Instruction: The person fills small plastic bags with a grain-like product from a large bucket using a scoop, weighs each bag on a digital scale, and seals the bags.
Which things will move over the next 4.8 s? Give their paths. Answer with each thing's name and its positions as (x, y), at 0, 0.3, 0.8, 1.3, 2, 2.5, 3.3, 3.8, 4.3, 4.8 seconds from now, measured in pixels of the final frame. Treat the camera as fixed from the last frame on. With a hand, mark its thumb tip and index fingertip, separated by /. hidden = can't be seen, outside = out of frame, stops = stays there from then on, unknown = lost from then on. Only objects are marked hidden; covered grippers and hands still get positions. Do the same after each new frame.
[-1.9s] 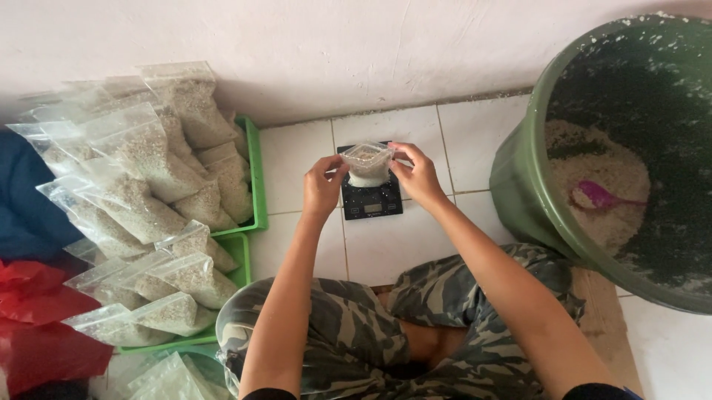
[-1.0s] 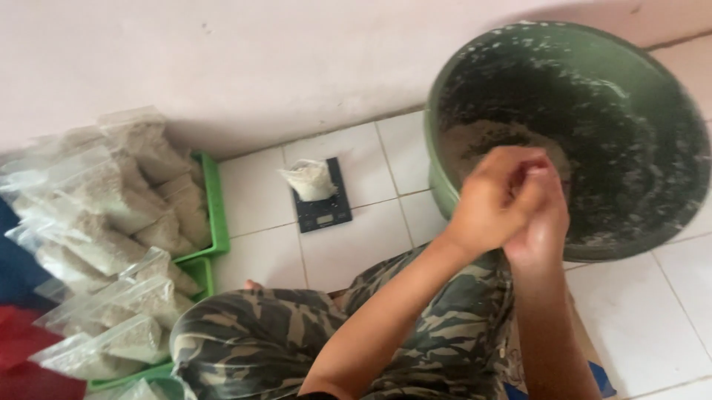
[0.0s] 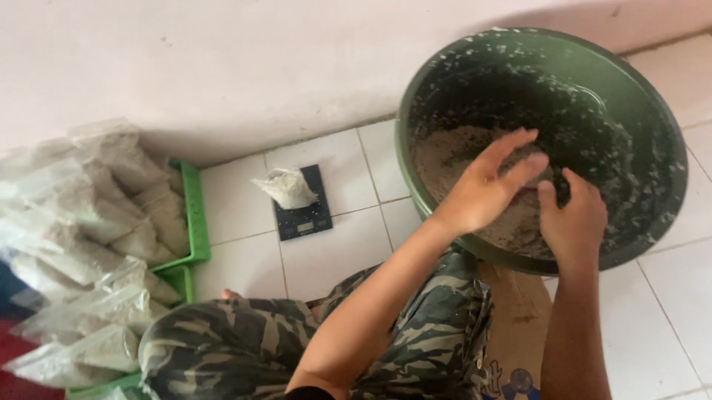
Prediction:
grain-filled clear zip bag: (287, 188) (287, 188) (289, 187) (285, 191) (259, 279) (275, 329) (269, 330) (276, 326) stops
left hand: (541, 159)/(539, 130) (346, 229)/(354, 212) (262, 184)/(258, 176) (257, 187)/(261, 184) (185, 281)/(206, 268) (228, 344)/(210, 324) (234, 338)/(205, 324) (235, 330)/(207, 314) stops
right hand: (545, 183)/(565, 169) (466, 200)/(464, 195) (309, 174)/(310, 165) (293, 177)/(293, 177) (275, 245)/(270, 248) (299, 294)/(296, 292) (267, 319)/(282, 290) (271, 312)/(287, 286) (281, 308)/(297, 282) (290, 302)/(310, 279)

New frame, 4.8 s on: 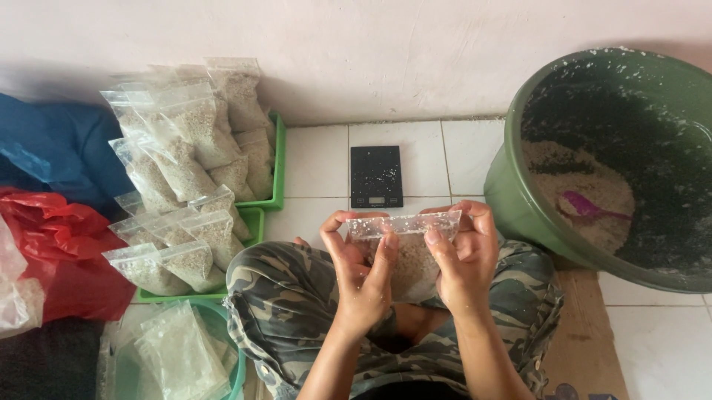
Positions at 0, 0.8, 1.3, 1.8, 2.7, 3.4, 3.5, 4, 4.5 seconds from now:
left hand: (388, 239)/(360, 222) (383, 239)/(354, 224) (380, 238)/(353, 225) (383, 235)/(345, 218) (382, 233)/(381, 231) (388, 235)/(387, 237) (389, 238)/(390, 238) (390, 239)/(389, 241) (394, 241)/(393, 245)
right hand: (431, 231)/(452, 216) (436, 231)/(459, 217) (443, 228)/(464, 220) (451, 227)/(477, 232) (459, 227)/(494, 238) (448, 224)/(476, 229) (446, 225)/(474, 228) (399, 242)/(438, 218) (399, 243)/(431, 222)

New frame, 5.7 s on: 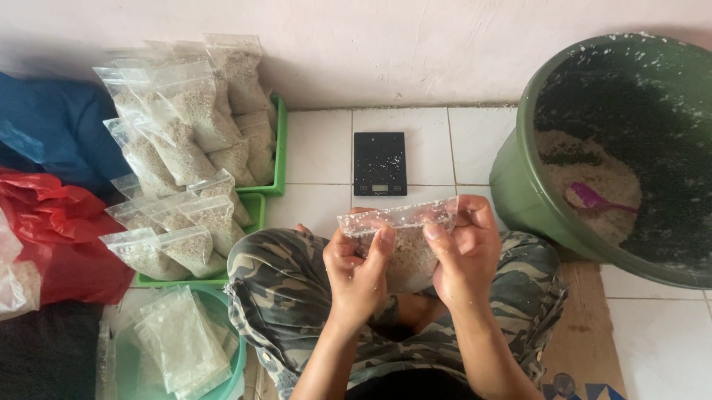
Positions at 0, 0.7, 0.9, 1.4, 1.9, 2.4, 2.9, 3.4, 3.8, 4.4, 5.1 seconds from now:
grain-filled clear zip bag: (404, 243) (405, 244) (406, 245) (407, 245) (406, 241) (411, 243) (415, 244) (413, 246) (410, 246) (365, 220) (200, 249)
left hand: (391, 226)/(388, 228) (386, 233)/(385, 236) (387, 232)/(386, 237) (385, 232)/(384, 236) (391, 228)/(390, 232) (406, 228)/(402, 230) (406, 236)/(406, 238) (390, 235)/(387, 239) (372, 233)/(375, 248) (358, 250)/(340, 218) (259, 253)/(165, 272)
right hand: (429, 222)/(457, 207) (435, 224)/(442, 220) (438, 223)/(441, 219) (446, 219)/(443, 222) (430, 224)/(432, 228) (425, 224)/(424, 228) (429, 230)/(434, 236) (428, 230)/(433, 236) (428, 228)/(432, 232) (388, 194)/(393, 201) (208, 247)/(211, 238)

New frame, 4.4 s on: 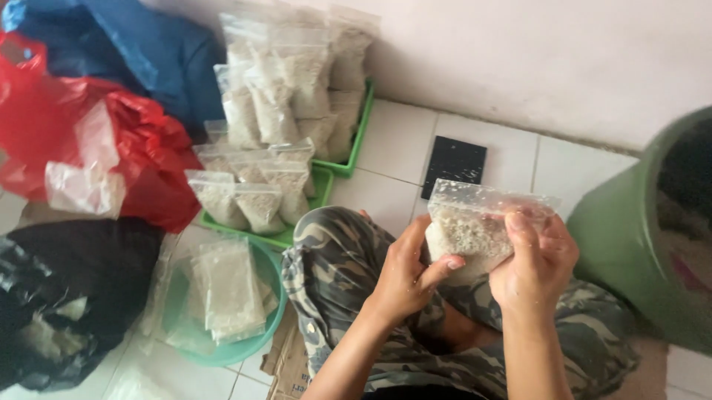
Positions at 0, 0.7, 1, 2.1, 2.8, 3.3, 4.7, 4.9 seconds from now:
grain-filled clear zip bag: (475, 230) (296, 210) (256, 214) (226, 114) (222, 112) (237, 122) (228, 131) (228, 131)
left hand: (463, 259)/(445, 221) (340, 230)/(261, 223) (285, 236)/(218, 221) (251, 142)/(203, 120) (243, 139)/(199, 113) (248, 158)/(214, 118) (696, 191)/outside outside
right hand: (510, 212)/(511, 220) (313, 212)/(313, 203) (299, 210)/(300, 207) (333, 201)/(333, 203) (351, 201)/(351, 202) (344, 202)/(343, 207) outside outside

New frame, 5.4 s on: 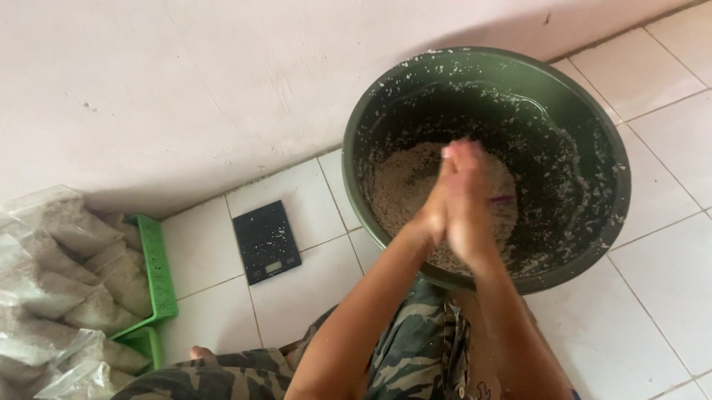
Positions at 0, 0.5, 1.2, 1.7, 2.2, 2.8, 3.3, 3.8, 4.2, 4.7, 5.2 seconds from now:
clear plastic zip bag: outside outside outside outside outside outside (355, 259) (480, 200) (403, 153) (384, 144) (371, 141)
purple plastic scoop: (498, 200) (498, 200) (498, 200) (498, 200) (498, 200) (498, 200) (498, 200) (498, 200) (498, 200) (464, 201) (461, 184)
left hand: (448, 148)/(453, 151) (300, 230)/(340, 187) outside outside outside outside (289, 220)/(304, 186) (425, 187)/(478, 185) (428, 179)/(391, 129) (414, 167)/(357, 126) (406, 154)/(344, 122)
right hand: (461, 158)/(451, 140) (412, 236)/(419, 199) outside/(120, 391) outside outside outside (352, 318)/(392, 247) (487, 257)/(561, 228) (485, 192)/(493, 168) (483, 198)/(481, 191) (483, 180)/(489, 174)

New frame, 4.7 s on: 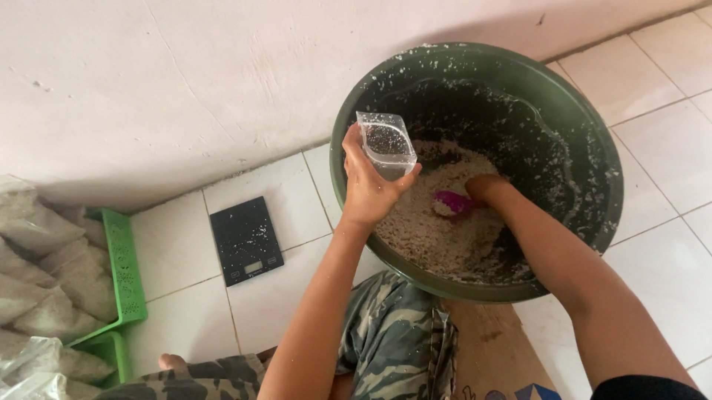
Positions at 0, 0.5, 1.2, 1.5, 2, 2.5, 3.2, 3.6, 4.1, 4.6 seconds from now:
clear plastic zip bag: (387, 146) (373, 140) (383, 137) (383, 136) (380, 134) (414, 149) (436, 174) (431, 165) (409, 168) (397, 155)
purple plastic scoop: (457, 203) (456, 187) (484, 161) (481, 172) (475, 194) (467, 221) (475, 148) (430, 167) (440, 140) (489, 178)
left hand: (419, 171)/(359, 125) (411, 157)/(346, 120) (414, 169)/(358, 123) (416, 164)/(354, 120) (425, 170)/(364, 116) (430, 180)/(400, 131) (435, 204)/(417, 141) (438, 201)/(412, 132) (432, 186)/(395, 143) (419, 177)/(385, 137)
right hand: (478, 202)/(475, 195) (479, 183)/(484, 177) (504, 163)/(501, 162) (493, 208)/(479, 201) (480, 223)/(481, 224) (486, 216)/(489, 222) (508, 133)/(506, 140) (456, 161)/(460, 169) (498, 142)/(492, 141) (510, 166)/(510, 173)

